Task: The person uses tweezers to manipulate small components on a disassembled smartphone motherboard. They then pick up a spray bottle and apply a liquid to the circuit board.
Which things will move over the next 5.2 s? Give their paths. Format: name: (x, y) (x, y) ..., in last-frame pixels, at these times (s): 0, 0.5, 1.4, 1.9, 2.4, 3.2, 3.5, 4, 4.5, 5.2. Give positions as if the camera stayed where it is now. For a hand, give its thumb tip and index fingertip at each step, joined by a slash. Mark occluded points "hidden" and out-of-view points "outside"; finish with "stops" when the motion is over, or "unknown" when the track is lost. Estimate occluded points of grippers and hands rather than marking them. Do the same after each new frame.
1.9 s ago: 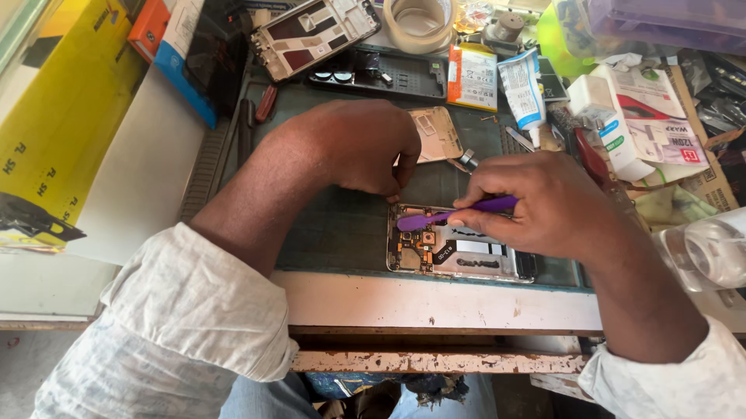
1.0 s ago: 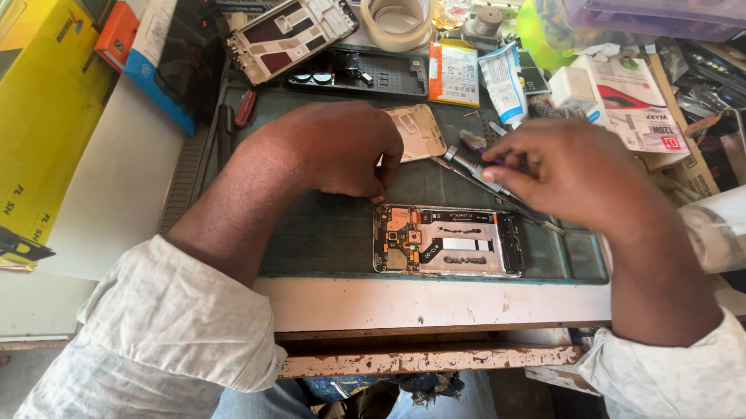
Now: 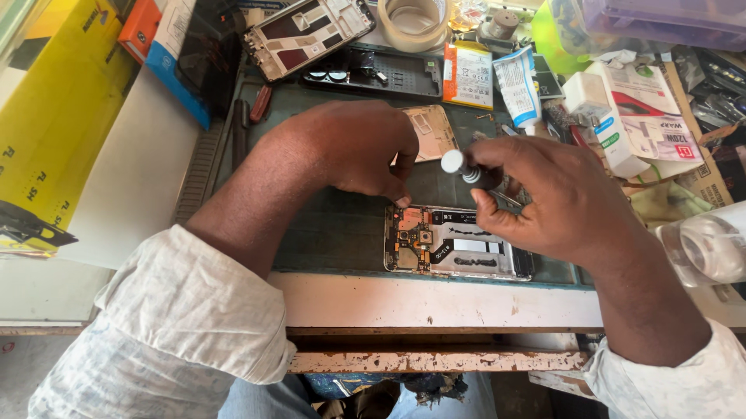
silver precision screwdriver: (478, 176) (472, 180) (454, 190) (457, 186) (515, 167) (481, 161) stops
metal tweezers: (514, 134) (514, 134) (514, 134) (514, 134) (543, 149) (585, 172) (508, 186) (495, 193) (495, 201) (496, 203)
left hand: (401, 203)/(393, 174) (400, 208)/(390, 178) (384, 202)/(388, 178) stops
right hand: (477, 198)/(484, 157) (462, 200)/(469, 144) (449, 211)/(456, 146) (450, 204)/(459, 145) (512, 188)/(499, 109) (561, 149)/(563, 136) (483, 199)/(501, 186) (454, 210)/(446, 193) (449, 221)/(441, 214) (449, 226)/(440, 214)

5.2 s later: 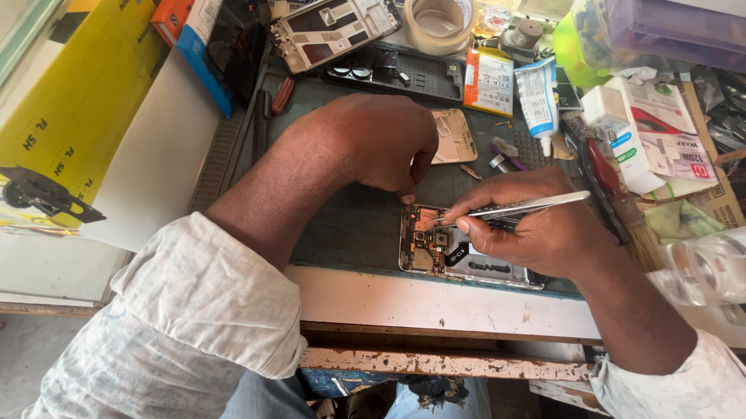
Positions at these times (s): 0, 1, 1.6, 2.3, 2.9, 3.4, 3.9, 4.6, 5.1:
metal tweezers: (515, 208) (509, 208) (511, 204) (512, 206) (519, 204) (510, 206) (500, 213) (535, 227) (506, 217)
left hand: (401, 205)/(404, 181) (401, 203)/(404, 179) (400, 204)/(404, 179) (399, 203)/(403, 181) (401, 203)/(403, 181) (403, 206)/(402, 180) (403, 205)/(403, 182) (402, 204)/(403, 180) (415, 230)/(403, 195)
right hand: (465, 228)/(457, 216) (458, 231)/(452, 217) (462, 223)/(452, 212) (462, 225)/(454, 214) (467, 221)/(459, 214) (463, 225)/(458, 217) (456, 233)/(448, 223) (479, 228)/(464, 210) (474, 216)/(465, 210)

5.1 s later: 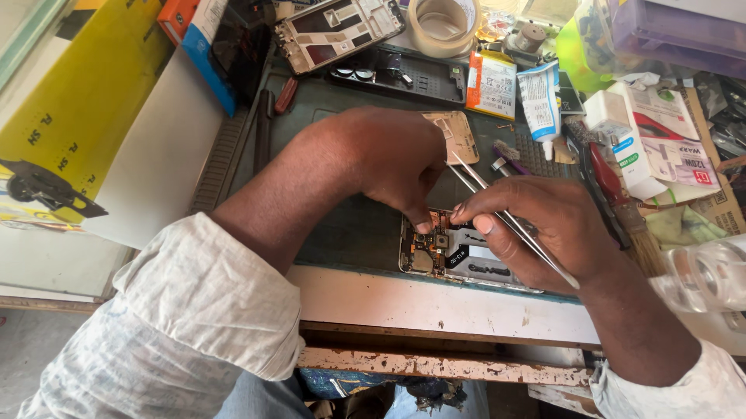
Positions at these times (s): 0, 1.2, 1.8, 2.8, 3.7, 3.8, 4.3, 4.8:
metal tweezers: (513, 221) (506, 237) (514, 225) (500, 251) (536, 197) (539, 179) (538, 206) (528, 215)
right hand: (479, 219)/(470, 214) (478, 229)/(463, 221) (490, 217)/(476, 210) (472, 255)/(458, 249) (503, 197)/(482, 182) (508, 189)/(481, 169) (482, 224)/(476, 215) (480, 227)/(469, 219)

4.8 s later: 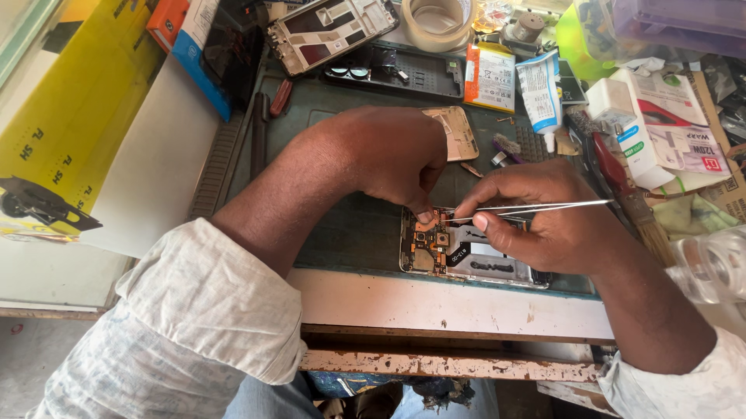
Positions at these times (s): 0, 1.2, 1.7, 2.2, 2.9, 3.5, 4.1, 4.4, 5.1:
metal tweezers: (528, 209) (520, 212) (515, 213) (520, 210) (517, 212) (532, 201) (552, 194) (571, 186) (553, 196)
right hand: (480, 223)/(468, 215) (468, 223)/(464, 197) (463, 221)/(465, 204) (472, 218)/(473, 206) (472, 218)/(474, 207) (482, 212)/(483, 205) (501, 213)/(503, 205) (515, 196)/(512, 190) (506, 219)/(496, 202)

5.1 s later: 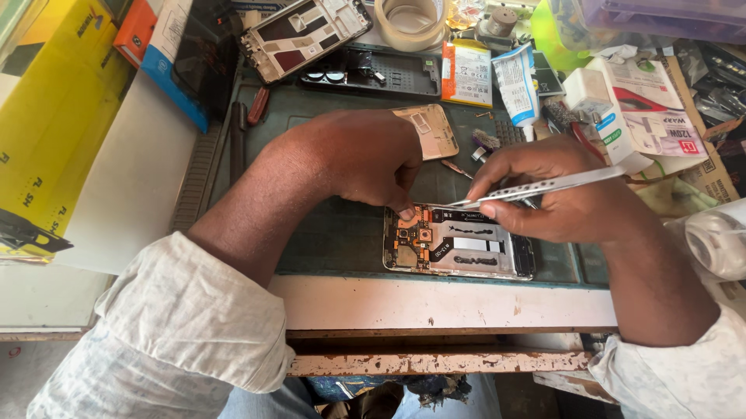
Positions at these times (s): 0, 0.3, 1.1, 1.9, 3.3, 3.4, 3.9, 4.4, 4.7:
metal tweezers: (533, 189) (515, 217) (504, 231) (508, 218) (556, 135) stops
left hand: (404, 220)/(391, 191) (405, 220)/(390, 191) (403, 222)/(390, 194) (403, 222)/(390, 196) (403, 144)/(413, 139) (407, 146)/(413, 139) (418, 152)/(422, 148) (423, 127)/(423, 117) (428, 131)/(451, 128)
right hand: (488, 214)/(478, 198) (469, 247)/(457, 231) (457, 264)/(449, 248) (458, 246)/(458, 225) (502, 153)/(506, 144) (501, 153)/(505, 144) (500, 154)/(503, 144) (495, 157)/(499, 145) (499, 152)/(501, 143)

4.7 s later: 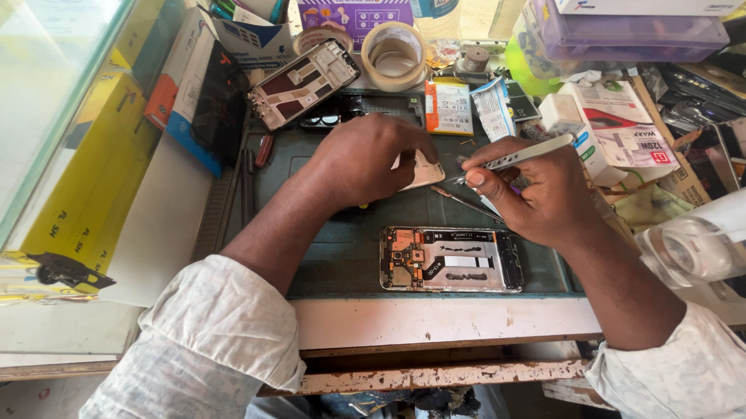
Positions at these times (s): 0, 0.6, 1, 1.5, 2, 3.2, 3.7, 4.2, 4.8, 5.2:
metal tweezers: (513, 158) (513, 160) (518, 158) (510, 162) (508, 166) (495, 184) (461, 239) (457, 260) (458, 261) (455, 267)
left hand: (408, 164)/(429, 160) (410, 163)/(418, 160) (402, 157)/(408, 156) (402, 157)/(423, 148) (408, 164)/(410, 157) (397, 149)/(401, 149) (371, 226)/(359, 194) (377, 239)/(370, 213) stops
right hand: (469, 177)/(472, 169) (469, 179)/(472, 171) (474, 174)/(475, 167) (468, 180)/(470, 171) (468, 184)/(470, 176) (455, 205)/(451, 192) (430, 249)/(428, 231) (426, 272)/(406, 251) (427, 276)/(408, 260) (424, 281)/(406, 264)

